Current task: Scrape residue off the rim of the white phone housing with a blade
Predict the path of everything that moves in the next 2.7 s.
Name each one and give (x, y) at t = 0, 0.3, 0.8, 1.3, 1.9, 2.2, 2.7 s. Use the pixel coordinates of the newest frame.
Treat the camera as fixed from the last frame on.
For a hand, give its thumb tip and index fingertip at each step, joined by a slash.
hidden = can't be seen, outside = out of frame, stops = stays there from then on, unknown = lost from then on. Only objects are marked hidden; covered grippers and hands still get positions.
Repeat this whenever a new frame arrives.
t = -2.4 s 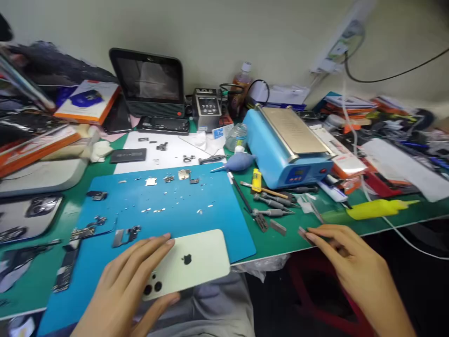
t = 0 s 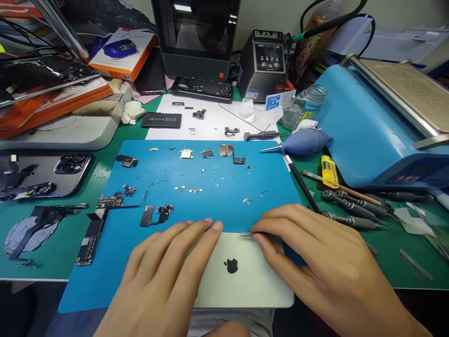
left hand: (232, 312)/(218, 228) (242, 300)/(223, 222) (242, 295)/(223, 220) stops

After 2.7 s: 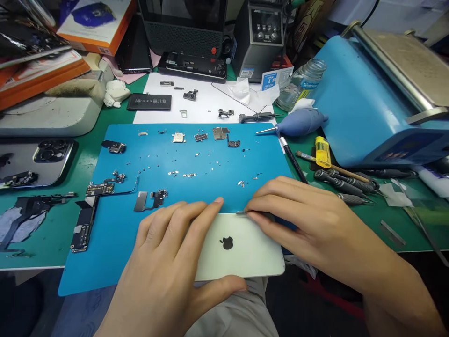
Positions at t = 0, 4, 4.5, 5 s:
yellow squeeze bottle: hidden hidden (362, 258) outside
left hand: (239, 268)/(219, 203) (225, 213)/(232, 218) unknown

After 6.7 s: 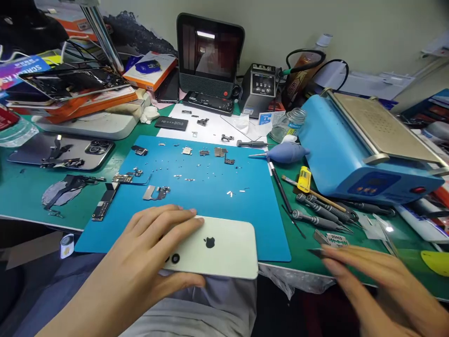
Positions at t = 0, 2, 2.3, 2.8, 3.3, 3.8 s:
single-edge scraper blade: (317, 253) (235, 223) (232, 222) (232, 222) (231, 220) (227, 218)
right hand: (326, 256)/(328, 253) (246, 219)/(228, 219) (241, 213)/(226, 216) (244, 216)/(228, 214) (241, 217)/(226, 215) (236, 214)/(220, 215)

